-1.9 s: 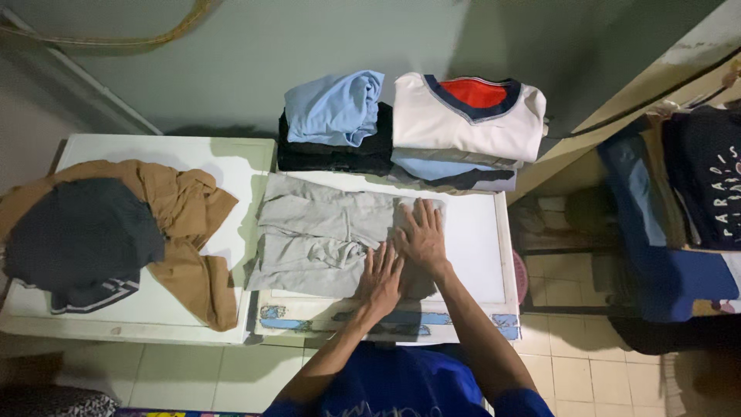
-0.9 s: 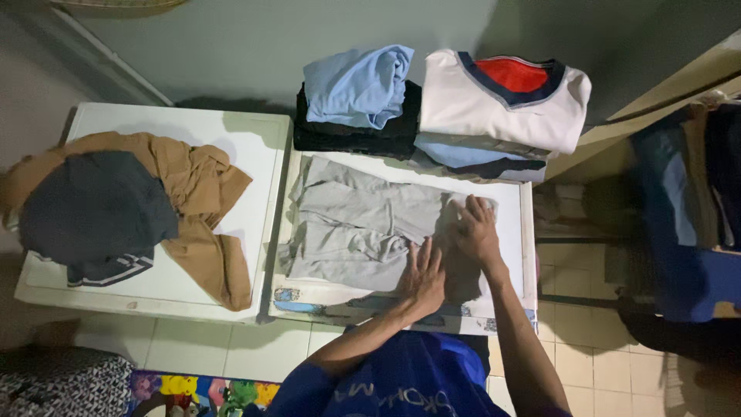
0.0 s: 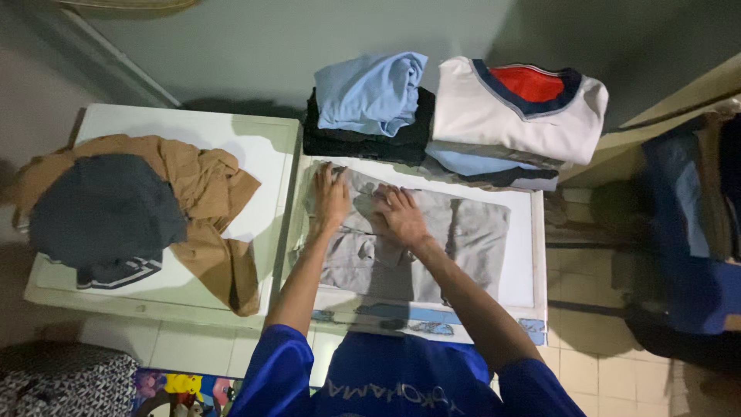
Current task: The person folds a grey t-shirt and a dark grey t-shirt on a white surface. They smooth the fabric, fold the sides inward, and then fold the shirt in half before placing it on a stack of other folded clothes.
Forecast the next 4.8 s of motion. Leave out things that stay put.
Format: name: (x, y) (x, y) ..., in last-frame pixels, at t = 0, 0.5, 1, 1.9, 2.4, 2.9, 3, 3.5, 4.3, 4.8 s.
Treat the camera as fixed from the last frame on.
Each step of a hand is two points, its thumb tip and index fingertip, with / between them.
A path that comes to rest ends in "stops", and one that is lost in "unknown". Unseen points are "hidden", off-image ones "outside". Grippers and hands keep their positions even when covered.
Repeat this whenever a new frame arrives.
grey t-shirt with camouflage pocket: (408, 241) (406, 237) (403, 240) (408, 236) (403, 238) (407, 235) (408, 235) (392, 235) (374, 234) (374, 234)
left hand: (346, 184)/(348, 169) (318, 188)/(312, 180) (337, 192)/(333, 178) (411, 189)/(408, 182) (484, 291)/(494, 289) (490, 304)/(499, 300) (493, 306)/(503, 299) (456, 292)/(452, 288) (408, 288)/(400, 268) (413, 270)/(394, 242)
right hand: (380, 217)/(376, 200) (371, 215)/(368, 194) (376, 227)/(370, 202) (461, 204)/(462, 195) (506, 229)/(522, 211) (510, 224)/(518, 223) (513, 221)/(519, 221) (473, 206)/(477, 203) (418, 215)/(416, 202) (391, 220)/(388, 194)

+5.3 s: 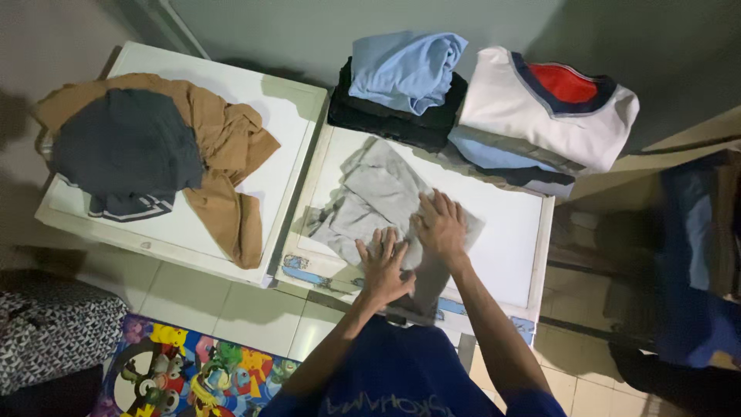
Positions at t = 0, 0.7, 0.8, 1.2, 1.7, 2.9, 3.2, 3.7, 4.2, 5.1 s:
grey t-shirt with camouflage pocket: (396, 222) (401, 243) (406, 244) (419, 255) (425, 252) (403, 223) stops
left hand: (413, 276)/(406, 243) (420, 275)/(399, 247) (422, 278)/(402, 249) (423, 290)/(412, 257) (418, 278)/(417, 249) (391, 249)/(399, 218) (392, 249)/(401, 217) (398, 210)/(403, 201) (412, 166)/(410, 164) (414, 180)/(421, 170)
right hand: (416, 219)/(422, 195) (421, 254)/(418, 226) (423, 256)/(424, 228) (432, 272)/(441, 247) (433, 265)/(448, 241) (403, 241)/(426, 219) (405, 239)/(427, 218) (413, 234)/(425, 216) (411, 228)/(413, 217) (405, 232)/(414, 219)

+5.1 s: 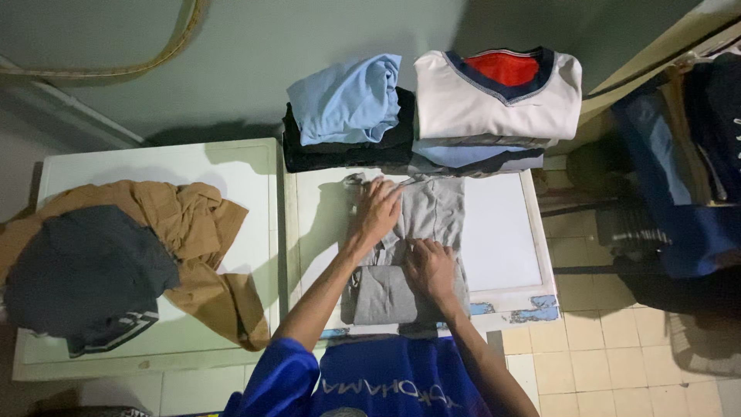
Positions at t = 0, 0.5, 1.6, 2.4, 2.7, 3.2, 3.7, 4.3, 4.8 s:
left hand: (399, 202)/(402, 190) (395, 280)/(392, 259) (353, 300)/(344, 295) (348, 295)/(342, 294) (347, 293)/(341, 294) (353, 287)/(345, 285) (350, 284)/(345, 281) (350, 287)/(345, 283) (354, 293)/(348, 284)
right hand: (408, 257)/(413, 242) (407, 261)/(407, 241) (446, 296)/(459, 297) (446, 294)/(458, 295) (448, 295)/(460, 294) (446, 296)/(455, 297) (442, 290)/(455, 284) stops

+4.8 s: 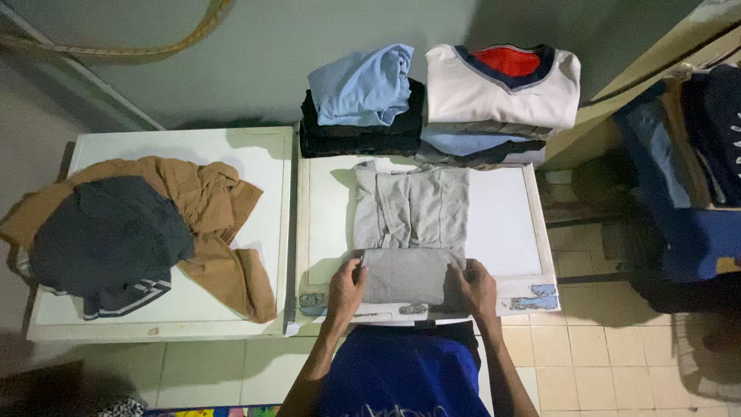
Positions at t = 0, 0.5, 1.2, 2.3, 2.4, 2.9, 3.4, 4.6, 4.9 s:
grey t-shirt with camouflage pocket: (410, 235) (411, 238) (411, 236) (415, 240) (416, 239) (415, 225) (417, 218) (414, 213) (414, 211)
left hand: (367, 266)/(360, 259) (367, 270)/(355, 248) (394, 306)/(394, 268) (371, 288)/(370, 275) (371, 285)/(367, 273) (372, 241)/(361, 230) (371, 203)/(362, 196) (371, 186)/(362, 177) (370, 185)/(363, 179)
right hand: (452, 265)/(463, 265) (456, 267)/(471, 262) (451, 270)/(468, 248) (465, 291)/(456, 279) (466, 285)/(461, 273) (466, 251)/(469, 238) (462, 213)/(465, 206) (455, 187)/(468, 189) (457, 185)/(468, 191)

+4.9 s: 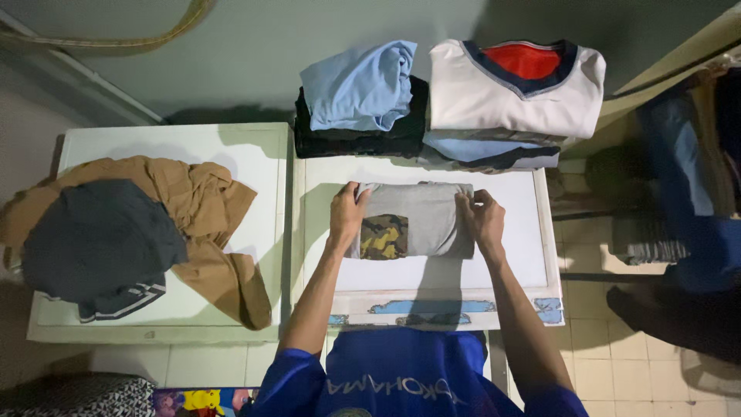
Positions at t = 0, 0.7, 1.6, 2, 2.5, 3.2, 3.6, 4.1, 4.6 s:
grey t-shirt with camouflage pocket: (413, 221) (415, 225) (418, 225) (417, 225) (415, 228) (407, 238) (406, 245) (402, 252) (403, 255)
left hand: (369, 192)/(361, 186) (368, 193)/(363, 184) (411, 190)/(408, 186) (409, 191)/(405, 189) (414, 241)/(412, 220) (418, 262)/(427, 241) (409, 278)/(422, 275) (432, 272)/(433, 251) (430, 282)/(429, 278)
right hand: (459, 195)/(471, 201) (469, 201)/(477, 191) (436, 194)/(437, 186) (437, 191)/(436, 188) (445, 201)/(447, 201) (430, 278)/(431, 273) (461, 245)/(459, 235) (461, 253)/(466, 250) (460, 251)/(467, 237)

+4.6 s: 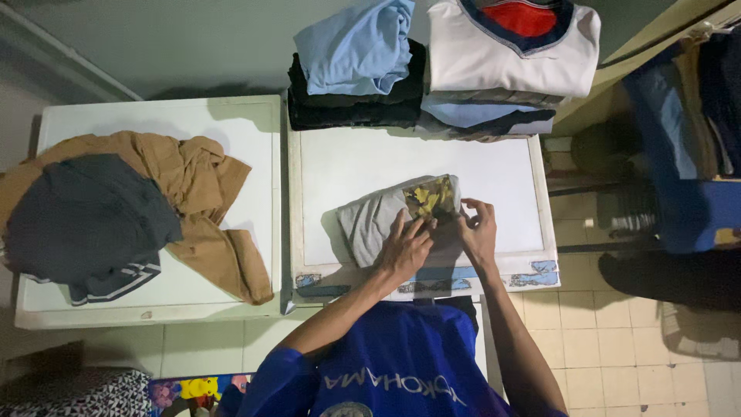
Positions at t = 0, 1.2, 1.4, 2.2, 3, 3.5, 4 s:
left hand: (429, 246)/(428, 243) (412, 215)/(408, 186) (398, 216)/(397, 189) (365, 177)/(362, 179) (360, 220)/(349, 205) (353, 212)/(342, 189) (398, 208)/(369, 175)
right hand: (458, 215)/(464, 200) (457, 186)/(462, 189) (460, 183)/(464, 186) (476, 193)/(474, 194) (458, 216)/(471, 217) (474, 218)/(483, 208) (437, 213)/(448, 189)

